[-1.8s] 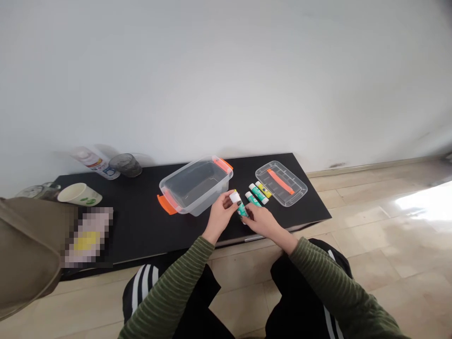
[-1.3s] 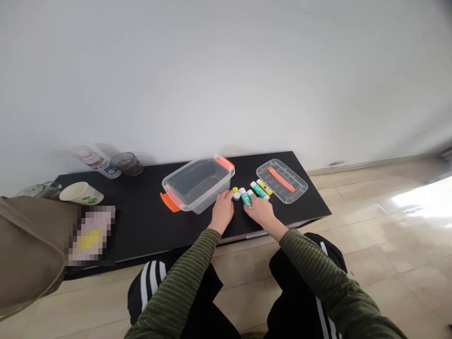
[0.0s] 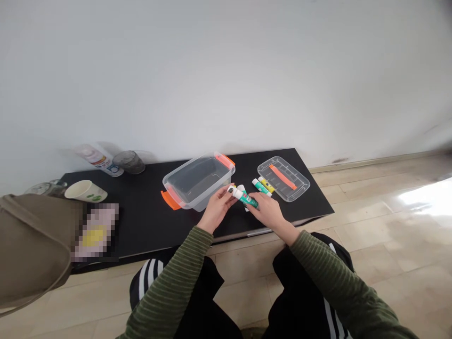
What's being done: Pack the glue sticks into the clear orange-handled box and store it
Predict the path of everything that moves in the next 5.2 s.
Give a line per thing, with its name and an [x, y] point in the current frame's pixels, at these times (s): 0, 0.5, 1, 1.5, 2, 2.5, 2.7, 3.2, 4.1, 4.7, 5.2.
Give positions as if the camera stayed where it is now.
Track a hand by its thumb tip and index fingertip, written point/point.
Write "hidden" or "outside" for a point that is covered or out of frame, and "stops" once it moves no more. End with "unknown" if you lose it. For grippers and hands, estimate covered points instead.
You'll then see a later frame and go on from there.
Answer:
green glue stick: [248, 200] [247, 205] [255, 193] [252, 196] [253, 203] stops
green glue stick: [261, 187] [261, 187] [261, 187] [261, 187] [257, 189] [252, 191] [250, 197] [251, 198] [260, 192] stops
yellow glue stick: [266, 185] [266, 185] [266, 185] [266, 185] [266, 185] [266, 185] [266, 185] [266, 185] [266, 185] [264, 184] [253, 193]
white glue stick cap: [232, 189] [237, 198] [249, 189] stops
white glue stick cap: [237, 195] [237, 195] [237, 195] [236, 196] [234, 195] [233, 191] [234, 190] [238, 192] [255, 187] stops
left hand: [233, 190]/[234, 185] [239, 199]/[240, 193] [234, 194]/[237, 189] [236, 199]/[237, 194] [235, 198]/[235, 195] [231, 191]/[233, 189] [232, 190]/[233, 187] [238, 193]/[239, 189] [234, 198]/[235, 195] [236, 199]/[235, 195] [237, 187]/[236, 187]
right hand: [249, 204]/[248, 198] [248, 209]/[246, 206] [256, 199]/[259, 196] [252, 201]/[256, 200] [259, 195]/[262, 193] [256, 198]/[255, 192] [253, 204]/[250, 197] [253, 205]/[249, 198] [261, 196]/[265, 197] [267, 189]/[268, 188] [257, 198]/[252, 192]

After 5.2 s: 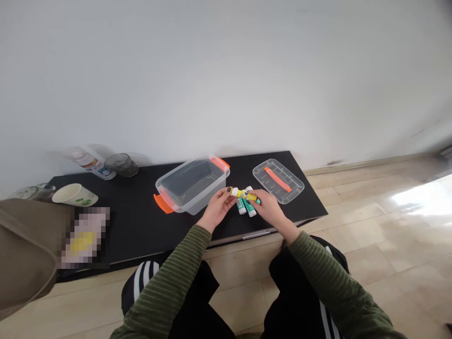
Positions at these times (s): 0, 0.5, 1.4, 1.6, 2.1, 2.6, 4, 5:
clear plastic box with orange latches: [192, 186] [192, 186] [203, 213] [199, 216] [202, 217] [206, 216] [206, 215] [212, 215]
green glue stick: [249, 207] [249, 207] [249, 207] [249, 207] [249, 207] [249, 207] hidden [245, 185]
green glue stick: [251, 192] [251, 192] [251, 192] [251, 192] [253, 194] [254, 196] [170, 266] [170, 266]
yellow glue stick: [247, 196] [237, 210] [174, 240] [173, 250] [143, 291] stops
white glue stick cap: [244, 193] [244, 193] [244, 193] [244, 193] hidden hidden hidden [240, 175]
white glue stick cap: [249, 189] [249, 189] [249, 189] [249, 189] [249, 190] [248, 192] [136, 278] [136, 278]
yellow glue stick cap: [230, 190] [226, 204] [167, 238] [168, 248] [121, 296] stops
left hand: [232, 190]/[231, 190] [234, 205]/[230, 198] [166, 228]/[166, 212] [165, 233]/[164, 215] [170, 231]/[171, 221] [175, 227]/[175, 218] [175, 224]/[172, 210] [176, 223]/[175, 211]
right hand: [252, 201]/[247, 194] [244, 214]/[238, 208] [192, 233]/[198, 227] [190, 247]/[191, 238] [235, 194]/[230, 189] [257, 198]/[260, 196] [225, 186]/[219, 181] [248, 187]/[252, 185]

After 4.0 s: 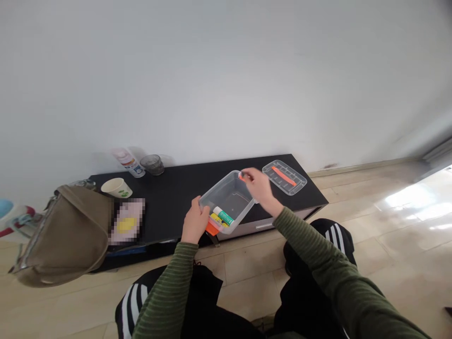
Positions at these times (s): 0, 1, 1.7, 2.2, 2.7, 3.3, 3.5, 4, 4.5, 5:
clear plastic box with orange latches: [227, 202] [232, 202] [231, 203] [230, 202] [232, 202] [240, 197] [242, 195] [243, 193] [245, 189] [245, 189]
clear lid with orange handle: [285, 177] [285, 177] [285, 177] [285, 177] [285, 177] [285, 177] [285, 177] [285, 177] [284, 176] [289, 167]
green glue stick: [253, 194] [253, 194] [253, 194] [253, 194] [250, 191] [260, 168] [243, 190] [260, 185] stops
green glue stick: hidden [267, 169] [251, 188] [240, 200] stops
white glue stick cap: hidden hidden hidden hidden hidden [255, 160] [238, 186] [260, 177] stops
white glue stick cap: hidden [267, 159] [248, 180] [235, 194] stops
left hand: [205, 207]/[200, 197] [206, 206]/[202, 198] [205, 207]/[202, 199] [205, 207]/[202, 199] [205, 207]/[202, 200] [213, 198]/[209, 188] [218, 193]/[216, 187] [220, 188]/[220, 182] [218, 178]/[217, 181] [220, 188]/[219, 185]
right hand: [246, 175]/[239, 173] [262, 177]/[264, 177] unknown

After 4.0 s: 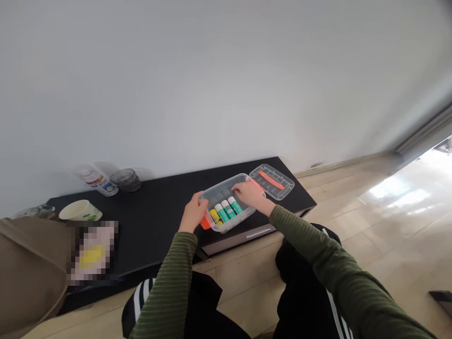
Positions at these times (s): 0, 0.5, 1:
clear lid with orange handle: [272, 182] [273, 180] [276, 171]
left hand: [205, 200]/[205, 193] [202, 190]/[202, 193] [205, 201]/[204, 197]
right hand: [237, 195]/[238, 189] [281, 202]/[278, 199] [292, 175]/[296, 170]

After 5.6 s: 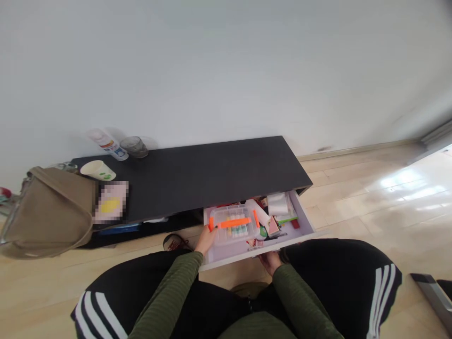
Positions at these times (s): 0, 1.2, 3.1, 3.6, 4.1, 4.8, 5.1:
clear plastic box with orange latches: [234, 227] hidden [229, 217] [240, 228] [269, 208] [232, 176] [229, 175]
clear lid with orange handle: [234, 222] hidden [229, 211] [237, 225] [267, 202] [231, 169] [228, 168]
pale lilac drawer: [260, 250] [252, 205] [252, 205] [256, 214] [260, 223] [251, 205] [251, 205]
left hand: [216, 227]/[216, 230] [234, 261]/[232, 265] [240, 254]/[242, 252] unknown
right hand: [259, 247]/[263, 248] [248, 232]/[250, 227] [246, 225]/[245, 229] [250, 221]/[254, 220] [290, 194]/[293, 190] [253, 170]/[252, 167] [253, 168]/[251, 168]

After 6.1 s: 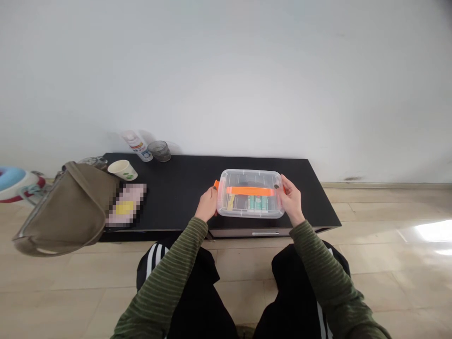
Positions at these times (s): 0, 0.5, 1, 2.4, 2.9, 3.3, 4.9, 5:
clear plastic box with orange latches: [247, 198] [238, 189] [232, 186] [230, 183] stops
clear lid with orange handle: [275, 185] [306, 176] [299, 191] stops
green glue stick: [264, 202] [264, 202] [264, 202] [234, 186] [246, 205] [265, 202] [279, 197] [279, 197]
green glue stick: [258, 202] [258, 202] [258, 202] [230, 192] [248, 216] [267, 211] [275, 201] [275, 201]
yellow glue stick: [231, 202] [231, 202] [231, 202] [231, 202] [231, 202] [231, 202] [209, 192] [210, 193]
white glue stick cap: hidden [245, 185] [245, 185] [230, 183] [238, 204] [255, 200] [264, 197] [264, 197]
white glue stick cap: hidden [239, 186] [239, 186] [225, 192] [244, 202] [260, 211] [265, 204] [265, 204]
yellow glue stick cap: hidden [226, 192] [226, 192] [226, 192] [226, 192] [226, 192] [209, 191] [211, 192]
left hand: [217, 189]/[219, 197] [204, 189]/[208, 196] [201, 190]/[204, 194] [229, 202]/[223, 206] [243, 205]/[241, 191] [257, 200]/[255, 202] [247, 217]/[251, 212] [244, 217]/[248, 211]

